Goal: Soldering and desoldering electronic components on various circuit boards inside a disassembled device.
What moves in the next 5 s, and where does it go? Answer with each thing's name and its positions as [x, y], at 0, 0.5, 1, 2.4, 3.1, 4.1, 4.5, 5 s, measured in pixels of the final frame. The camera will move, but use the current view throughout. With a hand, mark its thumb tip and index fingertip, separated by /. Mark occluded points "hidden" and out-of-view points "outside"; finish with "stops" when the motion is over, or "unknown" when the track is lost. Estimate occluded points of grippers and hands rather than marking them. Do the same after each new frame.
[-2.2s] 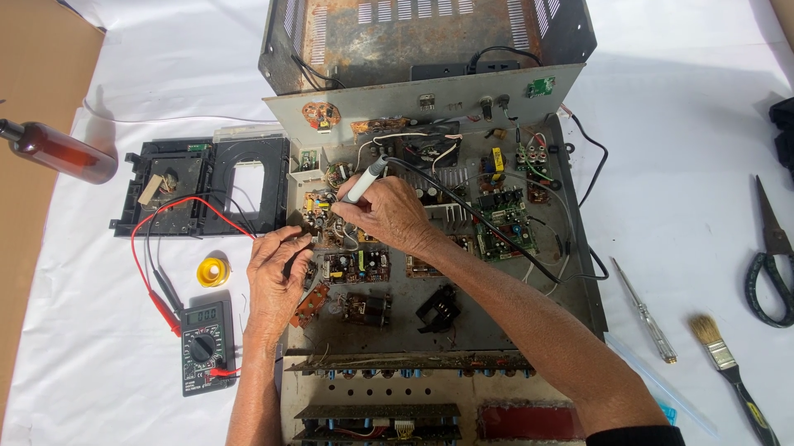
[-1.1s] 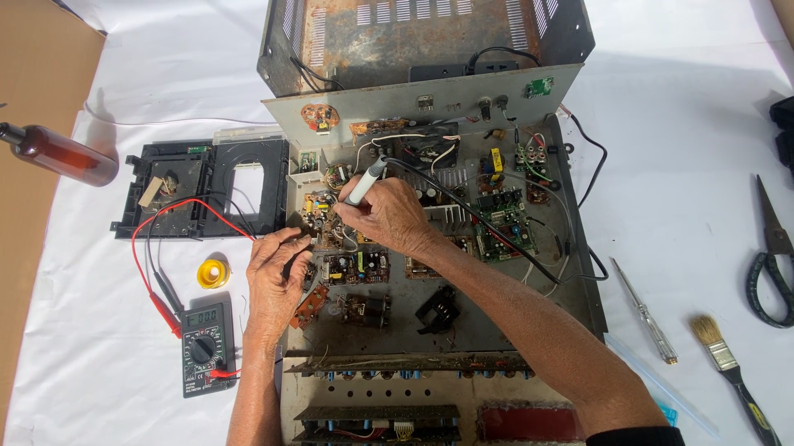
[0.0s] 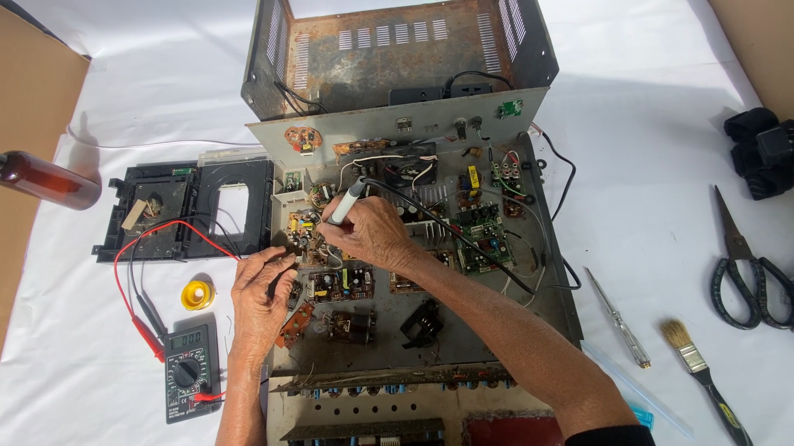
white and grey soldering iron: [341, 211] [342, 208] [342, 211] [343, 215] [345, 215] [354, 194] [343, 181] [341, 195]
right hand: [324, 225]/[323, 218] [324, 224]/[324, 218] [325, 225]/[324, 219] [324, 226]/[326, 220] [323, 227]/[328, 224] [330, 204]/[327, 188] [319, 194]/[325, 188] [319, 209]/[330, 202]

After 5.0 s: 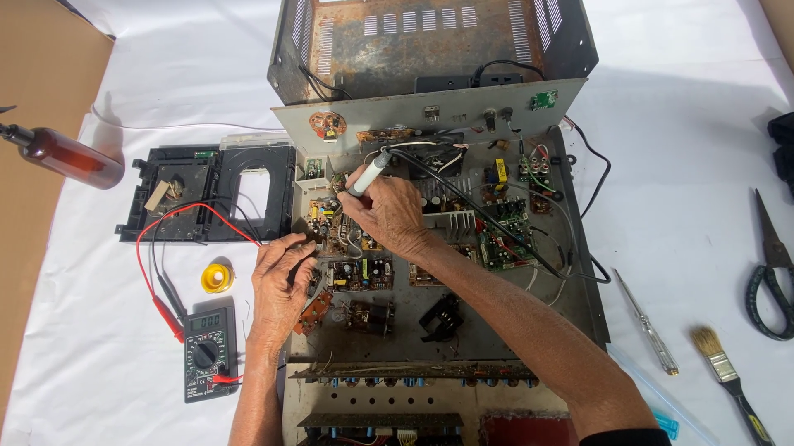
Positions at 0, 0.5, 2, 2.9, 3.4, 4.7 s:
white and grey soldering iron: [363, 182] [357, 189] [356, 199] stops
right hand: [342, 195]/[352, 189] [341, 200]/[346, 191] [339, 211]/[345, 205] [338, 213]/[339, 202] [338, 212]/[341, 201] [342, 211]/[346, 203]

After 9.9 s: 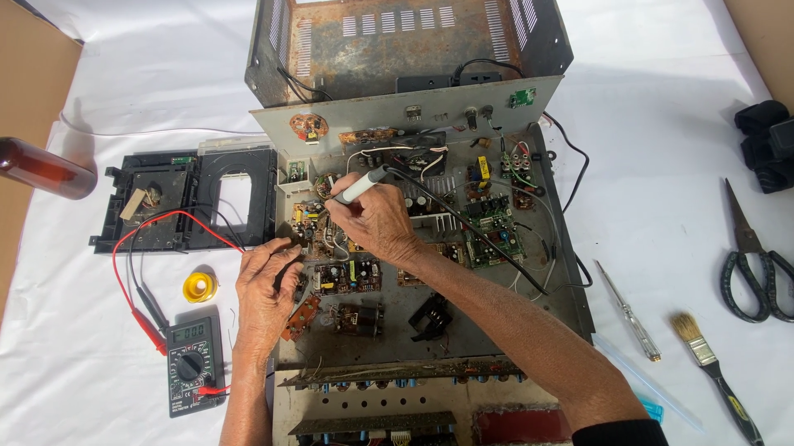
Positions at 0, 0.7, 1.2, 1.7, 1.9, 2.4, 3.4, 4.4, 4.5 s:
white and grey soldering iron: [351, 192] [349, 191] [350, 189] [342, 199] [338, 203] [337, 205] [331, 217] [346, 199] [353, 210]
right hand: [332, 203]/[334, 192] [330, 204]/[330, 194] [330, 201]/[331, 193] [323, 213]/[323, 201] [322, 218]/[324, 206] [317, 219]/[326, 211] [312, 224]/[321, 213] [321, 215]/[317, 202] [326, 226]/[322, 209]

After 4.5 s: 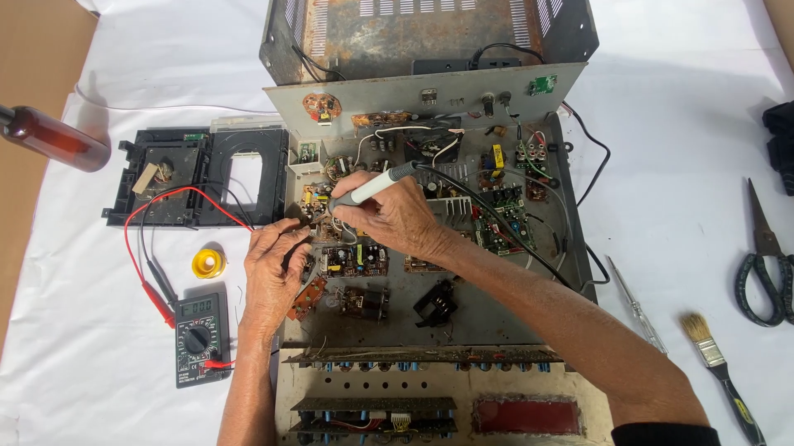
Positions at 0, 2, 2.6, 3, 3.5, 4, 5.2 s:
white and grey soldering iron: [363, 192] [644, 286] [571, 253] [553, 251] [553, 252] [550, 253] [547, 254]
left hand: [308, 243]/[310, 230] outside [456, 328]/[452, 273] [459, 331]/[451, 274] [449, 324]/[445, 276] stops
right hand: [337, 208]/[333, 190] [590, 274]/[599, 250] [528, 249]/[530, 236] [515, 243]/[524, 226] [516, 244]/[523, 228] [512, 244]/[520, 232] [512, 243]/[519, 235]

